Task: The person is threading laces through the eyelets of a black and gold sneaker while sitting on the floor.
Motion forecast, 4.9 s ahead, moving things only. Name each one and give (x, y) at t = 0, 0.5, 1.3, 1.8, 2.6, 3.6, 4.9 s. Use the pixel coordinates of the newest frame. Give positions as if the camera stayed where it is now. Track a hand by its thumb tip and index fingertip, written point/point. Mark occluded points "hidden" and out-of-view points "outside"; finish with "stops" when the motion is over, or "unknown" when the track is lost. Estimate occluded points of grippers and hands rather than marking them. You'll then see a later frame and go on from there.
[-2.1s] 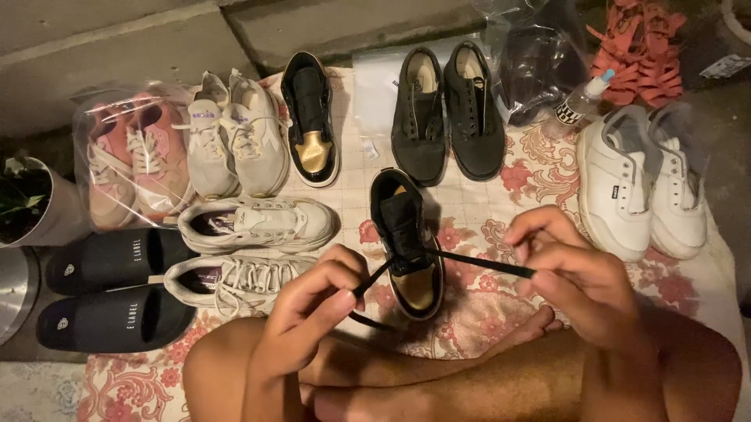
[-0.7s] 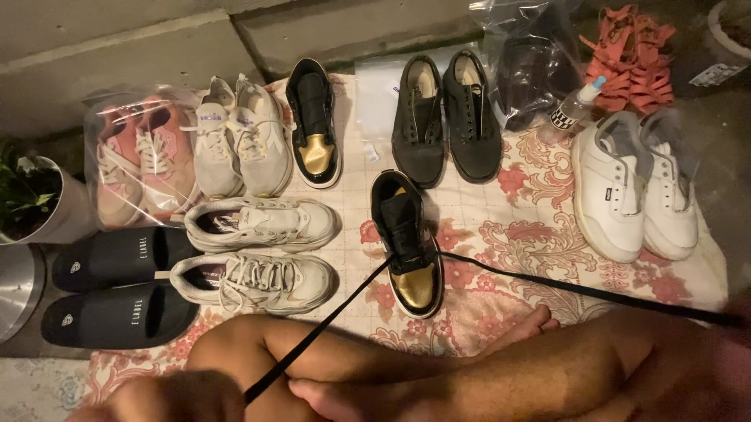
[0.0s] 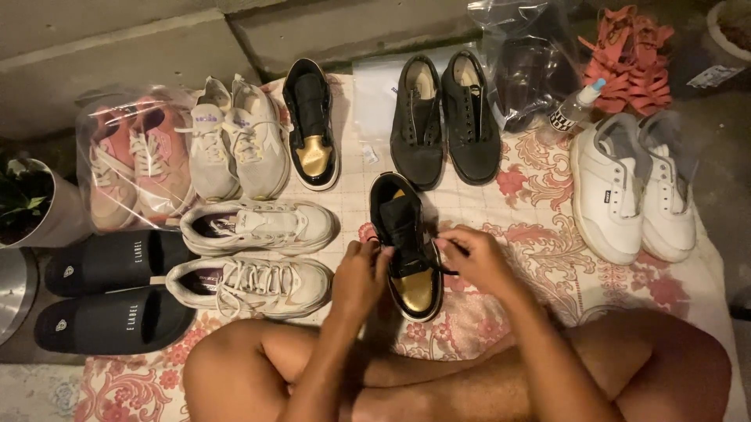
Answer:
black shoelace: (420, 263) (407, 260) (410, 264) (410, 259) (411, 245) stops
left hand: (388, 251)/(377, 248) (397, 261)/(389, 264) (387, 260)/(391, 267) (389, 255)/(374, 241) (401, 262)/(395, 250) (398, 224)/(387, 205) (397, 217)/(389, 220)
right hand: (442, 247)/(438, 241) (420, 255)/(421, 254) (427, 253)/(424, 255) (436, 251)/(438, 243) (417, 295)/(409, 227) (395, 283)/(418, 208) (416, 210)/(417, 211)

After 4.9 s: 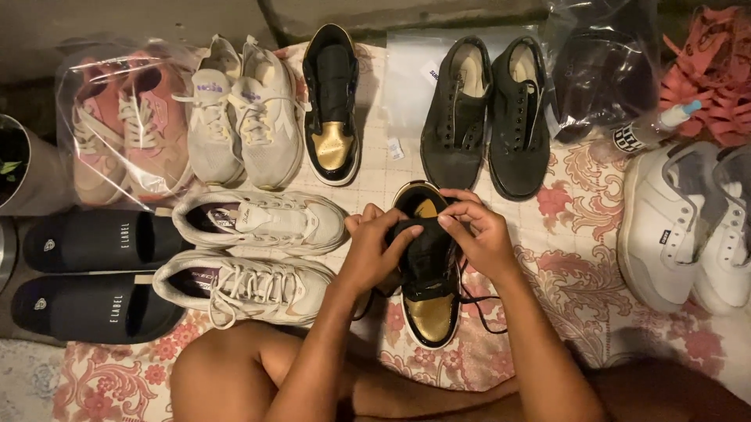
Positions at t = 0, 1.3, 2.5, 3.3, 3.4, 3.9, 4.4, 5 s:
black and gold sneaker: (427, 265) (429, 259) (441, 288) (396, 279) (398, 280) (409, 290) (442, 267) (446, 268)
left hand: (421, 231)/(410, 230) (410, 225)/(396, 202) (462, 328)/(412, 236) (372, 240)/(385, 231) (373, 241)/(389, 232) (408, 264)/(395, 254) (436, 298)/(413, 230) (442, 289)/(422, 226)
right hand: (442, 221)/(442, 221) (444, 225)/(446, 206) (432, 278)/(490, 218) (405, 340)/(399, 262) (411, 332)/(405, 257) (438, 260)/(450, 210) (446, 246)/(465, 222) (472, 239)/(480, 212)

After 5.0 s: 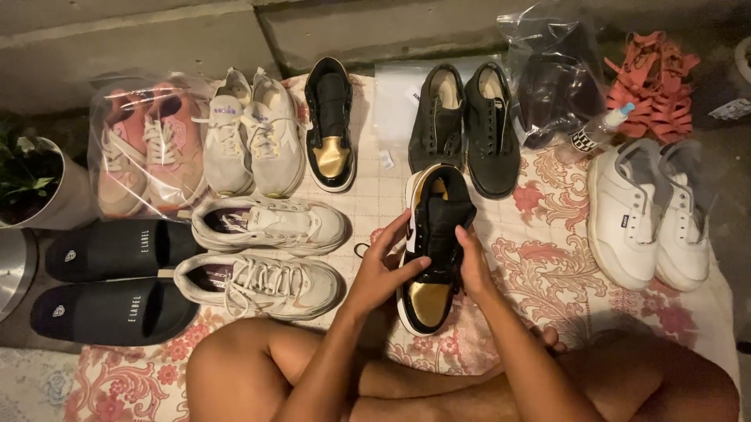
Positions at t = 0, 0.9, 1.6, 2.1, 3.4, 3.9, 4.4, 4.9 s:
black and gold sneaker: (433, 249) (439, 227) (436, 230) (446, 224) (440, 223) (419, 237) (422, 231) (425, 230)
black shoelace: (429, 277) (377, 254) (411, 306) (455, 317) (442, 320) stops
left hand: (430, 265)/(410, 215) (428, 269)/(414, 265) (449, 360)/(436, 328) (494, 384)/(469, 373) (423, 287)/(412, 289) (411, 293)/(395, 295) (413, 278)/(403, 263) (415, 271)/(402, 276)
right hand: (451, 219)/(458, 203) (446, 225)/(468, 193) (451, 224)/(460, 196) (469, 220)/(474, 192) (444, 226)/(479, 191) (421, 232)/(447, 197) (425, 231)/(455, 194) (427, 228)/(459, 192)

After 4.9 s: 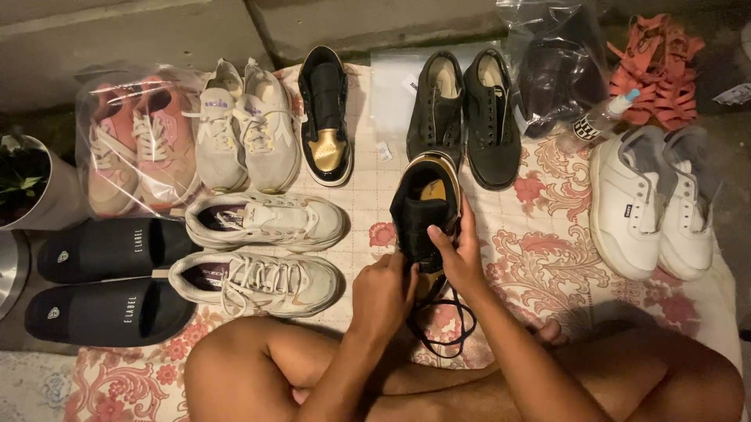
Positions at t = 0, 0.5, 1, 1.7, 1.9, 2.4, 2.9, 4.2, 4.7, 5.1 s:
left hand: (414, 267)/(401, 272) (422, 286)/(414, 289) (417, 278)/(396, 253) (401, 278)/(403, 264) (402, 283)/(402, 261) (408, 287)/(408, 266) (415, 277)/(410, 253) (457, 386)/(463, 388) (462, 392)/(445, 381) (403, 265)/(391, 237)
right hand: (427, 223)/(460, 185) (426, 223)/(455, 186) (421, 227)/(447, 190) (416, 233)/(444, 192) (415, 233)/(443, 191) (418, 233)/(444, 192) (432, 221)/(457, 190) (439, 220)/(451, 190) (430, 213)/(460, 190) (466, 229)/(481, 218)

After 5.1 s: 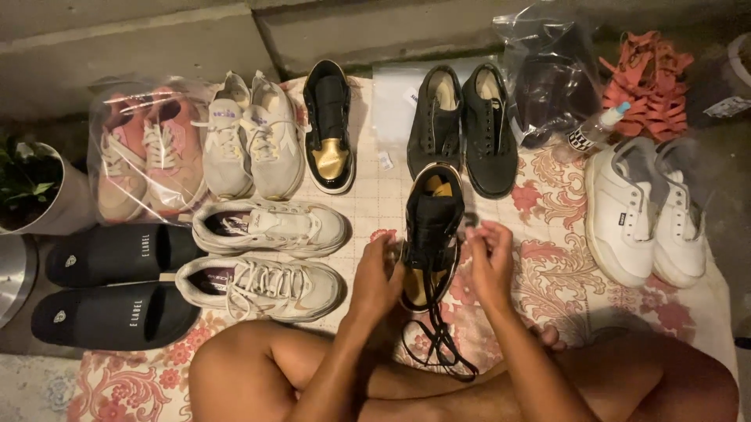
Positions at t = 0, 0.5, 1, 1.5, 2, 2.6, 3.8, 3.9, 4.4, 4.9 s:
black and gold sneaker: (432, 237) (431, 234) (409, 232) (401, 237) stops
left hand: (405, 267)/(394, 239) (411, 281)/(409, 227) (399, 270)/(389, 235) (385, 257)/(374, 245) (377, 246)/(377, 243) (388, 260)/(388, 240) (396, 254)/(393, 248) stops
right hand: (466, 232)/(481, 221) (429, 279)/(462, 228) (434, 281)/(437, 217) (414, 260)/(428, 230) (409, 267)/(416, 269) (410, 271)/(417, 266) (405, 257)/(407, 250) (409, 253)/(408, 251) (414, 247)/(413, 249) (416, 244)/(417, 249)

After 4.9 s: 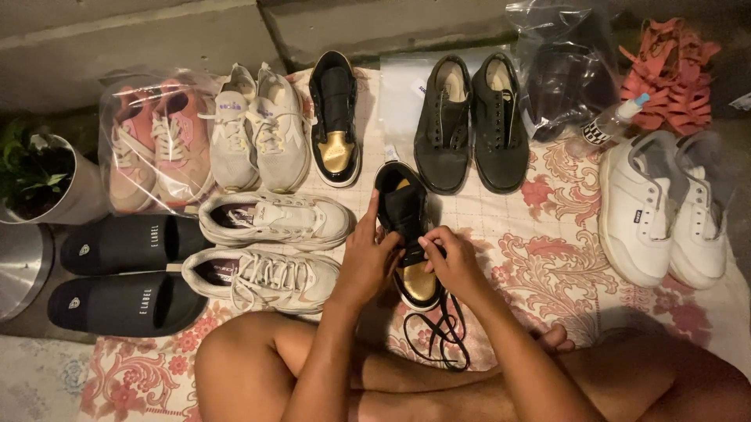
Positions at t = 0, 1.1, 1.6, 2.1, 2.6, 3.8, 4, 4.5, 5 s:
black shoelace: (437, 327) (437, 325) (438, 325) (436, 326) (436, 327) (434, 324) (433, 324) (434, 312) (438, 308)
left hand: (401, 249)/(398, 245) (399, 242)/(398, 228) (402, 250)/(395, 243) (398, 249)/(395, 243) (377, 244)/(375, 220) (373, 237)/(378, 223) (376, 239)/(385, 222) (395, 252)/(400, 242) (403, 246)/(400, 244)
right hand: (423, 241)/(425, 246) (424, 243)/(422, 244) (426, 241)/(423, 243) (420, 246)/(416, 233) (412, 246)/(409, 246) (417, 243)/(424, 243) (416, 241)/(427, 244) (439, 241)/(451, 252) (458, 254)/(462, 267)

